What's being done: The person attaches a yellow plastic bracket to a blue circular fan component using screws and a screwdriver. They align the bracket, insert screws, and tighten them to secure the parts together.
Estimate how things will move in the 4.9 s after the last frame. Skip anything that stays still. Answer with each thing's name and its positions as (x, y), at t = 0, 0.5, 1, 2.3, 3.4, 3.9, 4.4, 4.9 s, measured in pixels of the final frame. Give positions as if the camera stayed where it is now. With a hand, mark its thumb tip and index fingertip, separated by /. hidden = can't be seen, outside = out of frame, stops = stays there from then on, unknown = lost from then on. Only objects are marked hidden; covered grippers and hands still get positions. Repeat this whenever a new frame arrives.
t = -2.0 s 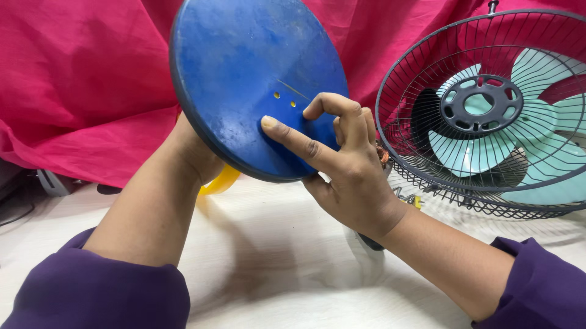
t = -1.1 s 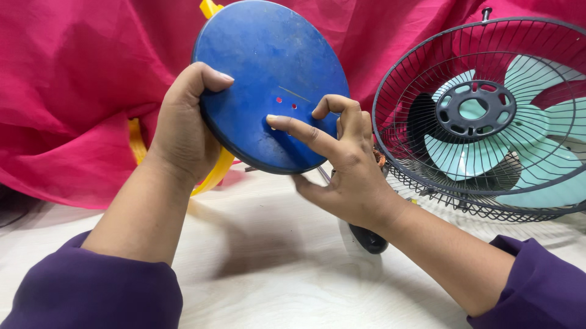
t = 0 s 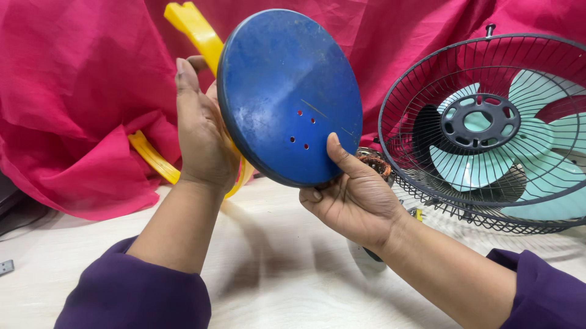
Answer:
blue circular fan base: (290, 98) (301, 101) (306, 77) (255, 82) (279, 89) (264, 91) (247, 87) (250, 91)
curved yellow plastic bracket: (212, 53) (258, 149) (231, 128) (231, 186) (181, 139) (174, 142) (180, 143) (180, 140)
left hand: (179, 71)/(243, 65) (219, 124)/(265, 121) (165, 90)/(235, 109) (67, 82)/(246, 75) (251, 147)/(232, 109) (293, 187)/(255, 119) (277, 152)/(271, 121) (273, 156)/(272, 132)
right hand: (335, 133)/(316, 141) (340, 135)/(319, 141) (350, 121)/(326, 128) (309, 115)/(292, 111) (321, 116)/(302, 117) (313, 119)/(286, 124) (301, 115)/(279, 121) (300, 120)/(280, 124)

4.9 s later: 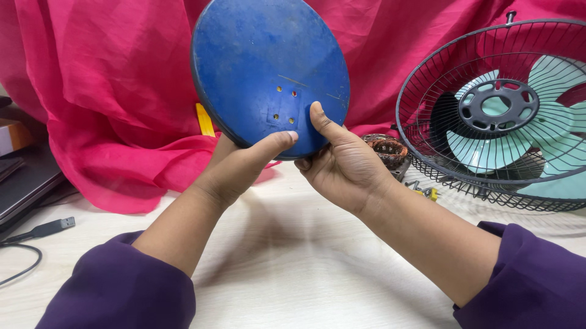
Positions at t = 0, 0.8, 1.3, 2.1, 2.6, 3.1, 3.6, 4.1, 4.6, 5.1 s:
blue circular fan base: (271, 74) (269, 70) (261, 63) (262, 64) (262, 68) (270, 68) (262, 66) stops
left hand: (291, 137)/(291, 116) (292, 132)/(289, 110) (293, 131)/(290, 108) (301, 138)/(301, 112) (292, 134)/(289, 107) (288, 125)/(277, 91) (301, 134)/(289, 100) (303, 134)/(293, 103) (301, 135)/(293, 105) (292, 131)/(286, 106)
right hand: (318, 102)/(299, 109) (318, 95)/(298, 104) (317, 85)/(297, 91) (318, 89)/(309, 92) (318, 90)/(304, 98) (328, 88)/(311, 92) (325, 82)/(306, 84) stops

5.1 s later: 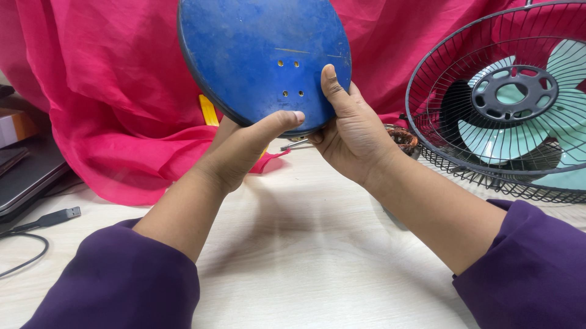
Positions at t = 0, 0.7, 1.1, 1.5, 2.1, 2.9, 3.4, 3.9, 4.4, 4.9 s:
left hand: (298, 118)/(292, 94) (297, 114)/(295, 94) (305, 110)/(296, 92) (303, 116)/(295, 95) (297, 112)/(296, 93) (299, 112)/(296, 94) (299, 110)/(295, 92) (301, 113)/(297, 95) (301, 120)/(302, 96) (303, 121)/(305, 98)
right hand: (331, 64)/(310, 68) (329, 65)/(312, 71) (323, 64)/(308, 77) (325, 66)/(310, 78) (322, 68)/(308, 84) (322, 69)/(307, 92) (321, 70)/(311, 94) (320, 70)/(313, 96) (321, 69)/(314, 92) (321, 67)/(311, 89)

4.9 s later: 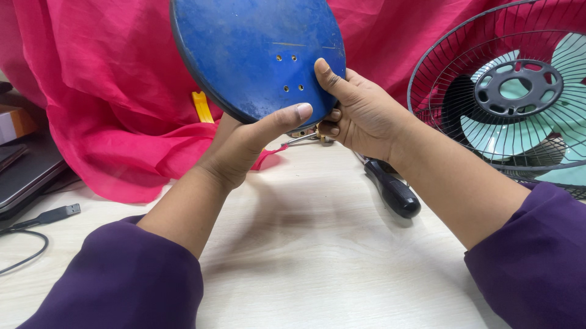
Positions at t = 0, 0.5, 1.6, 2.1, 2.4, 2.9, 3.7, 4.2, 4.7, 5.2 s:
blue circular fan base: (258, 48) (258, 49) (265, 41) (279, 40) (273, 42) (273, 43) (290, 41) (301, 48) (328, 49) (340, 50)
curved yellow plastic bracket: (202, 108) (203, 107) (196, 112) (192, 107) (195, 110) (193, 110) (188, 105) (263, 90) (289, 80) (300, 77)
small metal screw: hidden hidden hidden hidden hidden (286, 83) (287, 88) (309, 81) hidden hidden
left hand: (302, 113)/(304, 91) (296, 111)/(296, 93) (281, 96)/(292, 92) (284, 97)/(290, 100) (282, 95)/(290, 94) (277, 94)/(288, 89) (282, 99)/(284, 86) (313, 107)/(265, 33) (278, 71)/(294, 42) (313, 100)/(294, 30)
right hand: (321, 58)/(311, 82) (318, 62)/(310, 82) (341, 94)/(313, 106) (317, 142)/(325, 146) (324, 89)/(315, 91) (291, 89)/(292, 81) (292, 90)/(334, 76) (318, 80)/(310, 84) (342, 65)/(317, 81) (351, 72)/(323, 85)

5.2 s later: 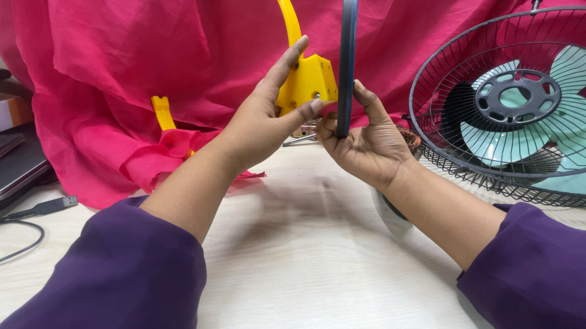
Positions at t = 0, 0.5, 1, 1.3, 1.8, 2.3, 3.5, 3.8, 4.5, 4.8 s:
blue circular fan base: (347, 59) (352, 61) (358, 64) (357, 64) (341, 60) (334, 58) (290, 60) (296, 70) (280, 62) (281, 60)
curved yellow plastic bracket: (307, 84) (313, 82) (313, 75) (313, 75) (301, 76) (291, 84) (182, 139) (178, 135) (197, 124) (199, 122)
small metal screw: hidden hidden hidden hidden (347, 86) hidden (303, 98) stops
left hand: (319, 107)/(302, 38) (328, 100)/(303, 53) (329, 94)/(303, 46) (330, 94)/(303, 45) (325, 95)/(298, 46) (339, 99)/(291, 46) (298, 99)/(288, 73) (288, 97)/(265, 53) (293, 117)/(299, 100) (297, 114)/(302, 94)
right hand: (357, 82)/(328, 93) (357, 85)/(320, 94) (359, 91)/(316, 94) (357, 88)/(320, 90) (351, 84)/(330, 93) (348, 86)/(338, 88) (310, 99)/(308, 82) (324, 91)/(364, 79) (334, 93)/(350, 61) (334, 95)/(351, 64)

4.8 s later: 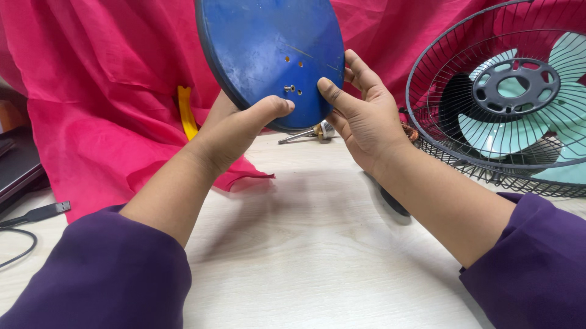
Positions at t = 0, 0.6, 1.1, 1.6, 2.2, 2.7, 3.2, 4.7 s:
blue circular fan base: (270, 48) (271, 48) (271, 48) (272, 47) (268, 50) (270, 50) (271, 55) (285, 60)
small metal screw: (290, 89) (291, 90) (291, 90) (291, 87) (350, 189) hidden hidden hidden
left hand: (287, 104)/(293, 83) (294, 102)/(294, 86) (295, 103)/(293, 85) (291, 100)/(293, 85) (299, 110)/(299, 87) (301, 104)/(296, 84) (289, 103)/(291, 87) (298, 104)/(287, 83)
right hand: (326, 84)/(344, 52) (325, 82)/(344, 47) (324, 82)/(342, 47) (323, 82)/(345, 50) (324, 80)/(343, 53) (324, 82)/(342, 55) (326, 113)/(334, 76) outside/(368, 320)

